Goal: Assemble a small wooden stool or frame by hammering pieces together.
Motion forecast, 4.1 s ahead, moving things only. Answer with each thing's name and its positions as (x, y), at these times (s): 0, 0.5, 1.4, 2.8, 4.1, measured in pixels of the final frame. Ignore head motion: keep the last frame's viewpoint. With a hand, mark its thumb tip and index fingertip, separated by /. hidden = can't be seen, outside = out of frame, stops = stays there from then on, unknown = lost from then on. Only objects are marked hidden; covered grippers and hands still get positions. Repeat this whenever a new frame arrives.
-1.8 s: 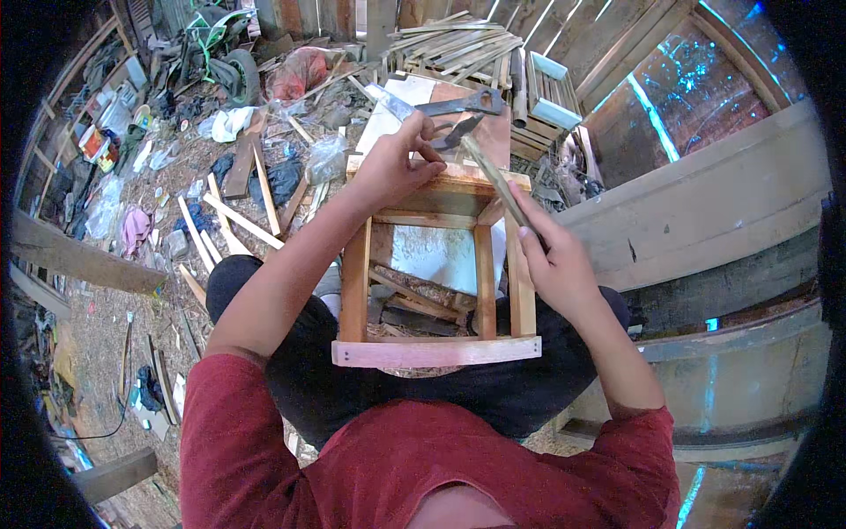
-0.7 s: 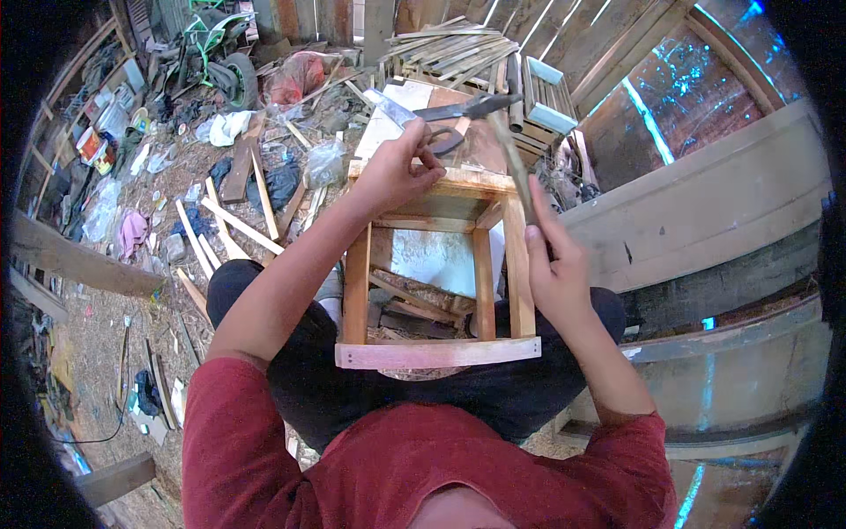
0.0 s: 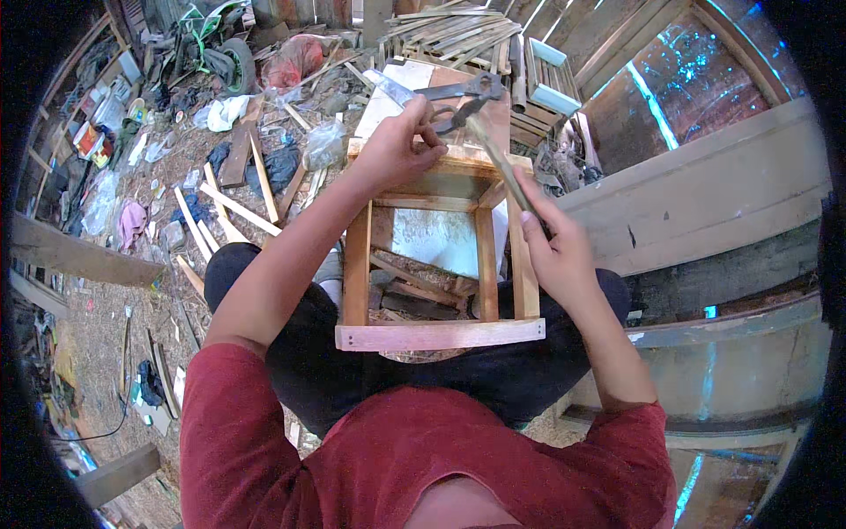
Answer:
wooden-handled hammer: (498, 161) (496, 165) (496, 170) (500, 129) (494, 138)
left hand: (439, 149)/(421, 126) (442, 149)/(425, 126) (440, 151)/(422, 128) (432, 163)/(434, 144) (438, 169)/(430, 146)
right hand: (525, 214)/(520, 166) (525, 219)/(519, 172) (529, 215)/(522, 167) (489, 170)/(498, 147) (493, 172)/(500, 152)

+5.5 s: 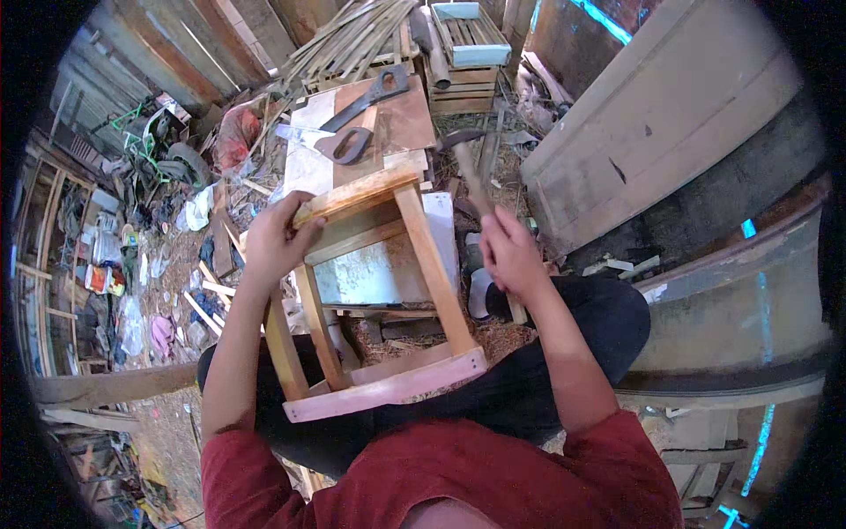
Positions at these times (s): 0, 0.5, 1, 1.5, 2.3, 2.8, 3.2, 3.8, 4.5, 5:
wooden-handled hammer: (478, 196) (449, 213) (444, 222) (419, 168) (345, 208) (338, 163) (342, 206) (336, 149) (339, 150) (334, 207)
left hand: (320, 221)/(310, 204) (299, 231)/(292, 207) (301, 227)/(295, 205) (324, 220)/(313, 204) (335, 213)/(318, 193) (334, 212)/(319, 189) (335, 212)/(318, 193) (338, 211)/(319, 190) (334, 217)/(322, 185) (334, 215)/(319, 192)
right hand: (484, 216)/(477, 199) (454, 254)/(451, 223) (456, 253)/(455, 219) (461, 228)/(451, 183) (394, 244)/(356, 197) (388, 231)/(351, 177) (390, 242)/(358, 194) (382, 227)/(346, 173) (386, 227)/(352, 174) (386, 238)/(349, 188)

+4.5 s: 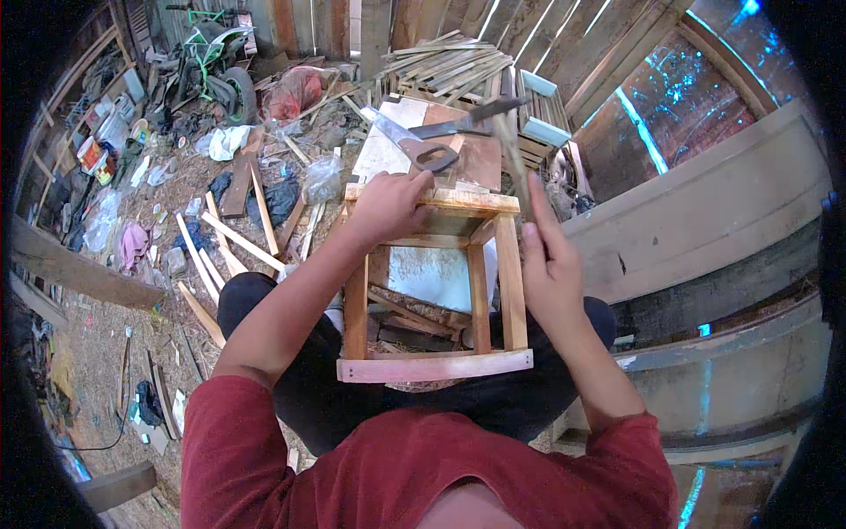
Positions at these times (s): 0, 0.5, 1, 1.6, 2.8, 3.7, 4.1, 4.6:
wooden-handled hammer: (517, 169) (482, 204) (524, 166) (516, 169) (488, 200) (512, 189) (478, 218) (558, 173)
right hand: (522, 236)/(520, 190) (511, 244)/(505, 197) (527, 231)/(527, 183) (525, 235)/(527, 188) (511, 256)/(505, 220) (502, 268)/(495, 232) (530, 241)/(539, 198) (519, 244)/(522, 201)

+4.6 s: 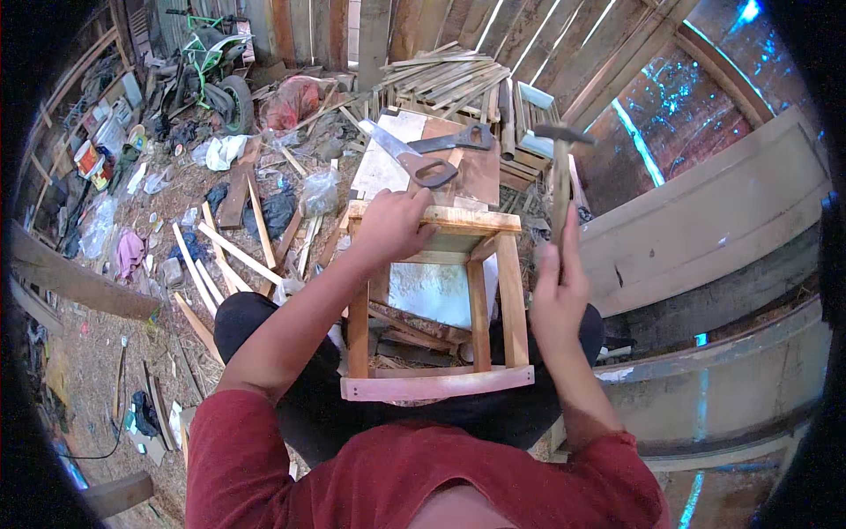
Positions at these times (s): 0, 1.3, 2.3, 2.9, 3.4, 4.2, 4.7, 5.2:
wooden-handled hammer: (560, 193) (487, 239) (537, 192) (553, 185) (489, 234) (475, 242) (531, 182) (508, 202)
small wooden stool: (436, 296) (438, 296) (436, 296) (437, 297) (436, 296) (436, 296) (430, 292) (419, 288)
left hand: (429, 229)/(423, 203) (430, 228)/(422, 206) (429, 228)/(422, 206) (429, 228)/(422, 206) (429, 228)/(422, 205) (426, 228)/(424, 203) (408, 217)/(427, 179) (435, 225)/(438, 186)
right hand: (521, 264)/(525, 222) (505, 275)/(502, 238) (519, 261)/(519, 217) (511, 271)/(512, 235) (507, 275)/(503, 239) (503, 277)/(494, 238) (519, 203)/(522, 203) (494, 205)/(495, 213)

